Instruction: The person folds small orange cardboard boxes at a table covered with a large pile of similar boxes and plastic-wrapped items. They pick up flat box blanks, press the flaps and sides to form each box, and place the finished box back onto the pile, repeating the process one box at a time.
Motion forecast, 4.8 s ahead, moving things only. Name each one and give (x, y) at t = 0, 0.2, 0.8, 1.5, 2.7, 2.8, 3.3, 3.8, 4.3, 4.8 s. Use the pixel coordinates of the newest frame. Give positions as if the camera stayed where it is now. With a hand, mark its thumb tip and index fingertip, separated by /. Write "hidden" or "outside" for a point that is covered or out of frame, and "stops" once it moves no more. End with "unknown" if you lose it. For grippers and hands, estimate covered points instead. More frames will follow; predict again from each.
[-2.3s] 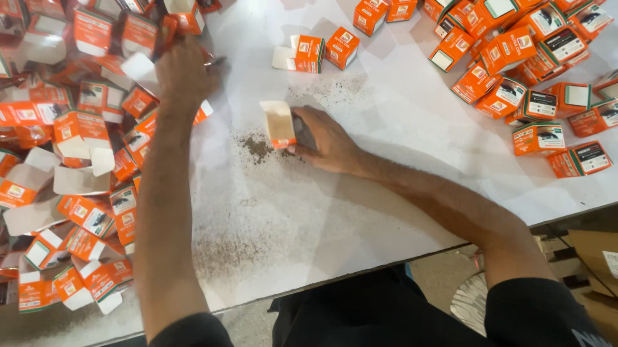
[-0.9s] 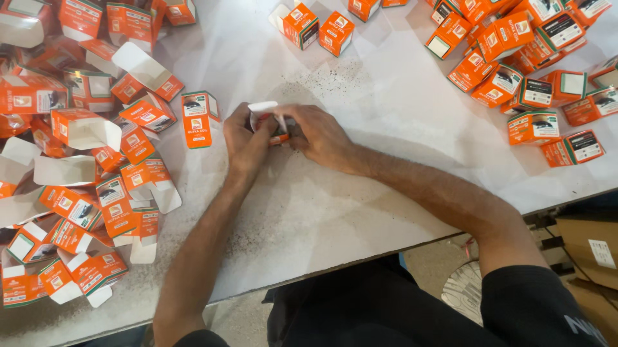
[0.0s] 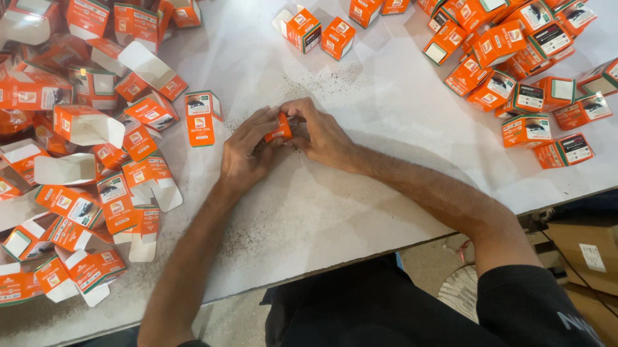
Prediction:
small orange cardboard box: (280, 127) (282, 130) (337, 51) (345, 41) stops
small orange cardboard box: (303, 31) (303, 31) (303, 31) (296, 96) (297, 87) (296, 84) (302, 84) (303, 103) (287, 138) (285, 139)
orange and green plastic-wrapped item: hidden hidden hidden hidden (247, 56) (247, 56) (247, 56) (262, 51) (283, 140) (286, 139)
small orange cardboard box: (338, 39) (338, 39) (350, 14) stops
small orange cardboard box: (201, 119) (201, 119) (201, 119) (153, 88) hidden hidden hidden hidden hidden hidden
small orange cardboard box: hidden hidden hidden (260, 91) (206, 132) stops
left hand: (280, 142)/(275, 125) (281, 143)/(275, 132) (296, 54)/(270, 13) (237, 86)/(205, 42) (231, 83)/(192, 24) (276, 139)/(260, 82) (207, 66)/(198, 16) (255, 47)/(268, 19) (291, 150)/(278, 133) (284, 136)/(272, 123)
right hand: (290, 140)/(291, 111) (291, 142)/(285, 120) (325, 90)/(328, 63) (296, 120)/(301, 78) (294, 114)/(301, 74) (294, 112)/(302, 73) (295, 110)/(304, 71) (300, 124)/(301, 88) (293, 164)/(287, 127) (298, 161)/(292, 123)

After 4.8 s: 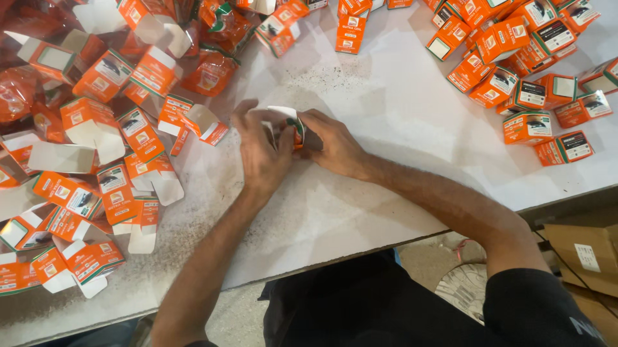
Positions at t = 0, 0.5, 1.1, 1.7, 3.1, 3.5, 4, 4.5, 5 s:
small orange cardboard box: (288, 132) (285, 134) (288, 137) (293, 122) (351, 34) stops
small orange cardboard box: hidden hidden hidden hidden (291, 143) (279, 134) (279, 138) (275, 139) (282, 142)
orange and green plastic-wrapped item: hidden hidden hidden hidden (284, 153) (281, 141) (278, 137) (274, 138) hidden
left hand: (286, 130)/(274, 117) (269, 132)/(281, 130) (290, 153)/(286, 135) (270, 151)/(266, 129) (282, 172)/(279, 159) (283, 153)/(283, 132) (283, 139)/(264, 116) (268, 145)/(277, 129) (280, 149)/(282, 130)
right hand: (299, 155)/(294, 117) (300, 154)/(287, 128) (299, 149)/(299, 117) (307, 134)/(297, 121) (293, 166)/(286, 132) (295, 160)/(283, 118) (292, 158)/(290, 117) (298, 161)/(281, 134) (300, 157)/(293, 138)

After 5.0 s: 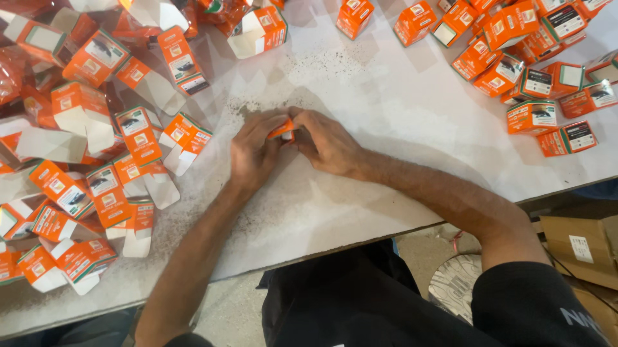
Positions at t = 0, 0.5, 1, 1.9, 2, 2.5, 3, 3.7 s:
small orange cardboard box: (282, 130) (280, 129) (309, 76) (358, 39) stops
small orange cardboard box: (262, 31) (262, 31) (262, 31) (305, 86) (300, 90) (285, 106) stops
orange and green plastic-wrapped item: hidden hidden hidden (251, 24) (246, 49) (279, 115) (276, 110) hidden
left hand: (279, 138)/(282, 118) (280, 141)/(277, 131) (268, 116)/(264, 93) (240, 50)/(259, 17) (244, 70)/(259, 44) (278, 130)/(282, 109) (279, 108)/(267, 94) (273, 111)/(273, 97)
right hand: (300, 146)/(293, 126) (296, 145)/(285, 122) (317, 108)/(317, 73) (299, 115)/(302, 72) (296, 119)/(295, 80) (294, 133)/(284, 94) (292, 134)/(289, 89) (293, 133)/(286, 111)

